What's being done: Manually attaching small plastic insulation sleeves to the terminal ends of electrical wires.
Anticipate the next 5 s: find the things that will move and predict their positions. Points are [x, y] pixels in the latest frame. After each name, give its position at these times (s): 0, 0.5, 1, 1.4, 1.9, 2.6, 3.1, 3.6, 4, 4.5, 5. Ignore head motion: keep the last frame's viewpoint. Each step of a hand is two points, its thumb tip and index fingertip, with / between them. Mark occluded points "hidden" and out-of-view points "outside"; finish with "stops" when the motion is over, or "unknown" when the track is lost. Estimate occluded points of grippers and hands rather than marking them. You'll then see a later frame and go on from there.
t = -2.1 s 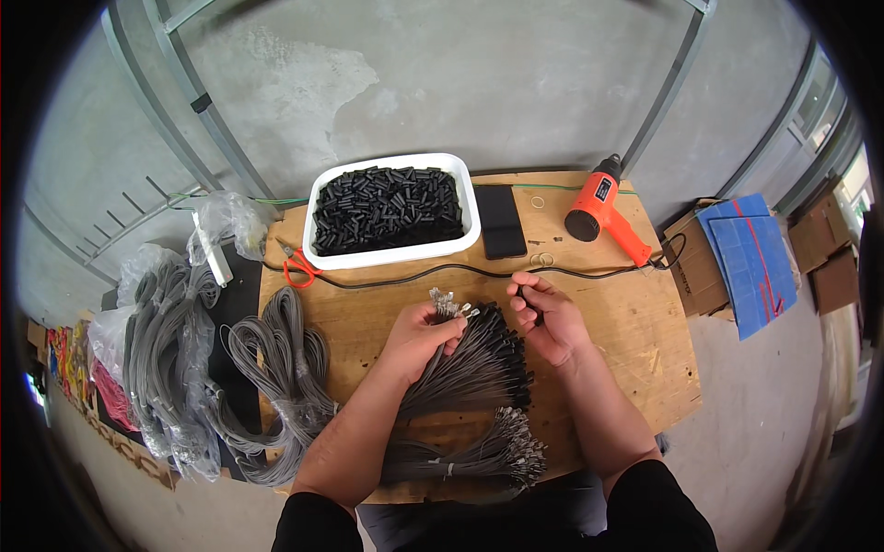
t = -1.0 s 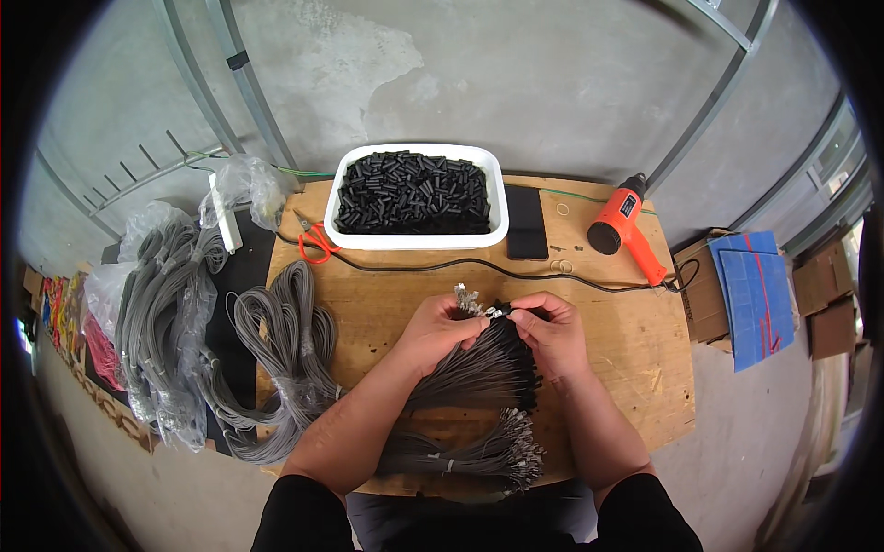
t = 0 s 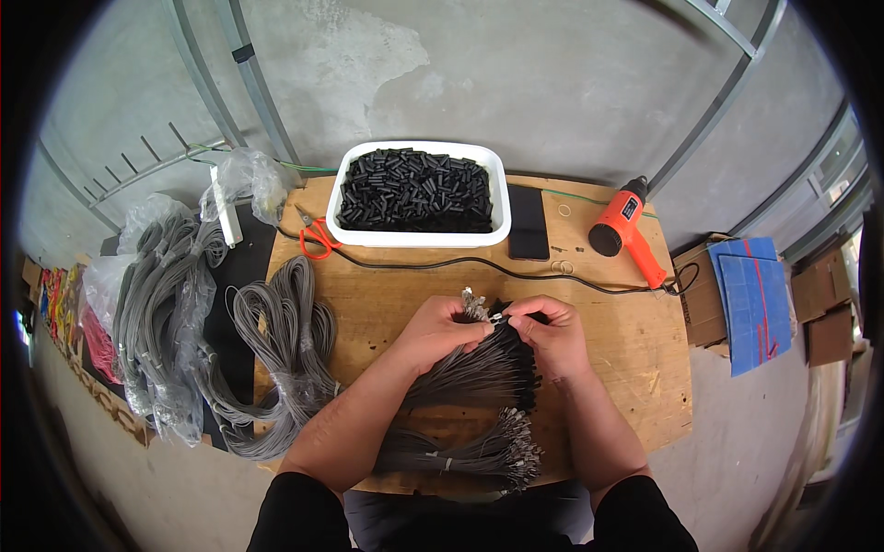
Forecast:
small black insulation sleeve: hidden hidden hidden hidden [547, 343] [546, 344] [564, 310] hidden hidden hidden hidden
right hand: [512, 318]/[511, 310] [526, 306]/[516, 309] [518, 312]/[508, 316] [517, 314]/[506, 318] [546, 314]/[550, 308] [556, 346]/[554, 340] [568, 316]/[564, 307] [531, 305]/[523, 304] [507, 317]/[504, 317] [553, 290]/[540, 286] [570, 293]/[573, 279]

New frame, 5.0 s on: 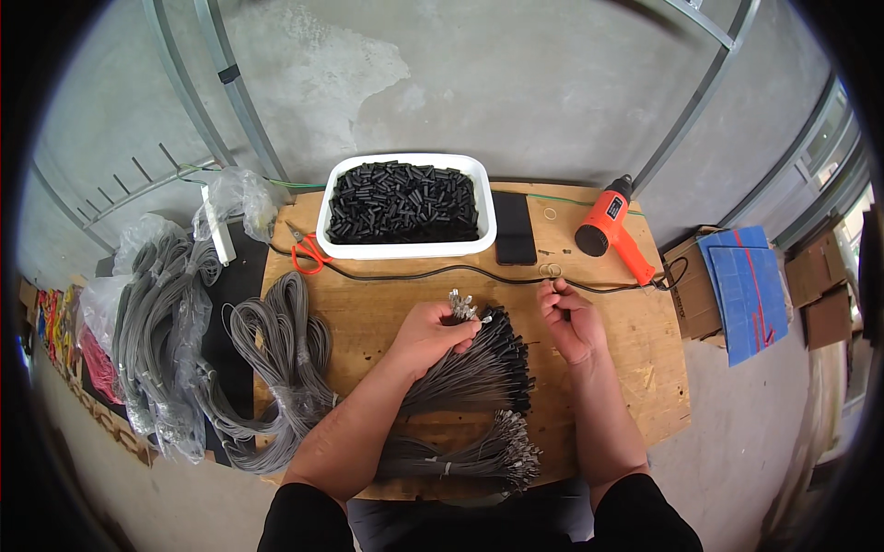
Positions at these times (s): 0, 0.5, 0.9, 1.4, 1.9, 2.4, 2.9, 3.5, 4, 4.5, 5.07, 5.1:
small black insulation sleeve: hidden hidden hidden hidden hidden [539, 299] [521, 308] [498, 322] stops
right hand: [560, 295]/[562, 281] [560, 304]/[555, 286] [554, 297]/[551, 287] [551, 287]/[536, 278] [547, 294]/[528, 288] [535, 301]/[523, 300] [520, 316]/[508, 308] [505, 327]/[505, 316] [507, 325]/[503, 314] [506, 327]/[503, 318] [514, 315]/[505, 319] [513, 316]/[505, 319]

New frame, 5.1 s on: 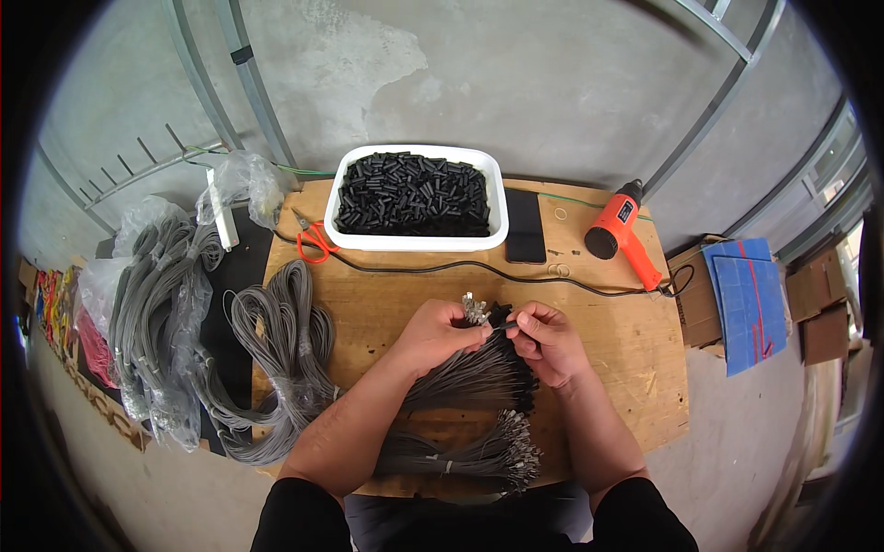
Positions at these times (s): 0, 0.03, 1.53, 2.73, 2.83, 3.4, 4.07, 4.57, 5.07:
right hand: [522, 314]/[513, 318] [522, 315]/[513, 318] [494, 323]/[495, 312] [543, 291]/[539, 291] [541, 293]/[535, 295] [509, 321]/[507, 311] [510, 321]/[506, 308] [506, 322]/[504, 312] [514, 314]/[506, 315]

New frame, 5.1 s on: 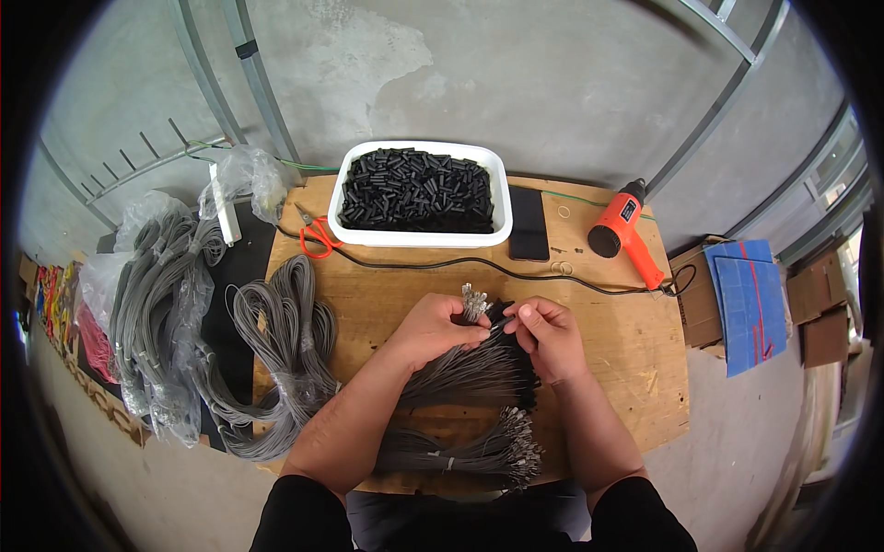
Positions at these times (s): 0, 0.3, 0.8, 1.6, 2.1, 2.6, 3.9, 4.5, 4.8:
right hand: [517, 311]/[510, 311] [518, 314]/[509, 317] [512, 320]/[505, 324] [528, 304]/[521, 304] [503, 320]/[503, 320] [550, 295]/[548, 286] [513, 318]/[509, 310] stops

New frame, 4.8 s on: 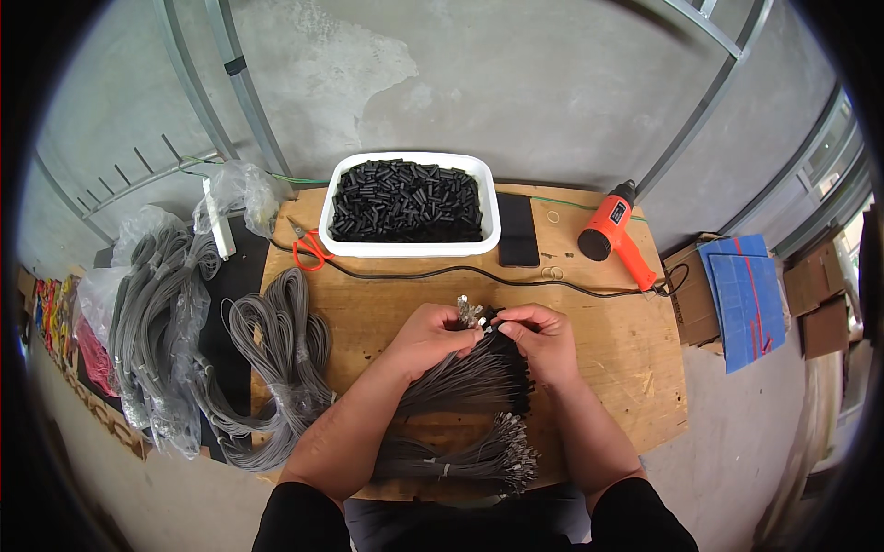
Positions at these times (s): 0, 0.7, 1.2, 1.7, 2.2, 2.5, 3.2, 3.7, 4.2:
small black insulation sleeve: hidden hidden hidden hidden hidden hidden [528, 301] [503, 320] [502, 321]
right hand: [503, 326]/[500, 315] [513, 315]/[505, 314] [508, 319]/[501, 323] [534, 305]/[532, 298] [497, 327]/[494, 331] [502, 327]/[499, 330] [534, 301]/[527, 295] [513, 321]/[509, 313] [511, 322]/[506, 311]

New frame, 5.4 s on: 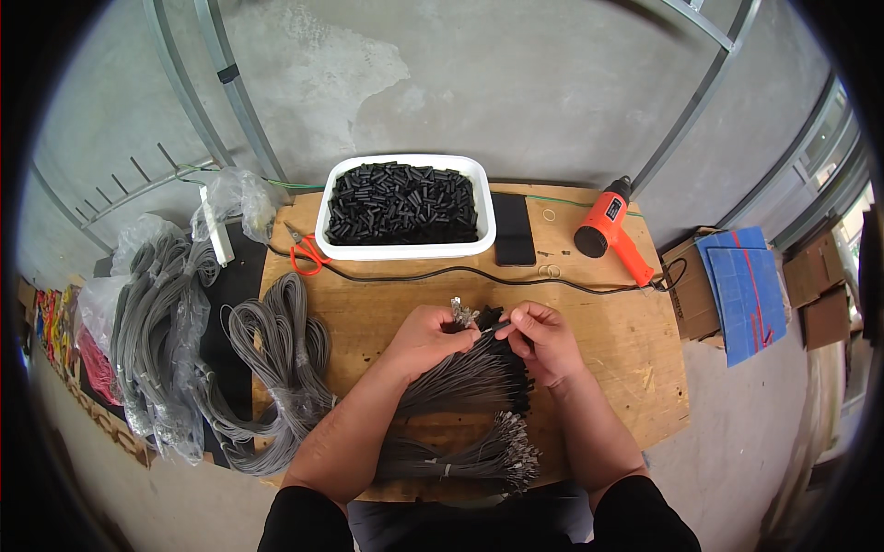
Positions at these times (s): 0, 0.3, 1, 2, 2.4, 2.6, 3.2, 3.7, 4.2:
small black insulation sleeve: hidden hidden hidden hidden hidden [526, 300] [500, 318] [497, 324] [493, 327]
right hand: [515, 311]/[506, 318] [509, 317]/[502, 321] [504, 319]/[501, 310] [497, 324]/[496, 325] [532, 304]/[529, 296] [534, 301]/[530, 293] [512, 316]/[506, 308] [509, 320]/[504, 315] [506, 324]/[501, 320]

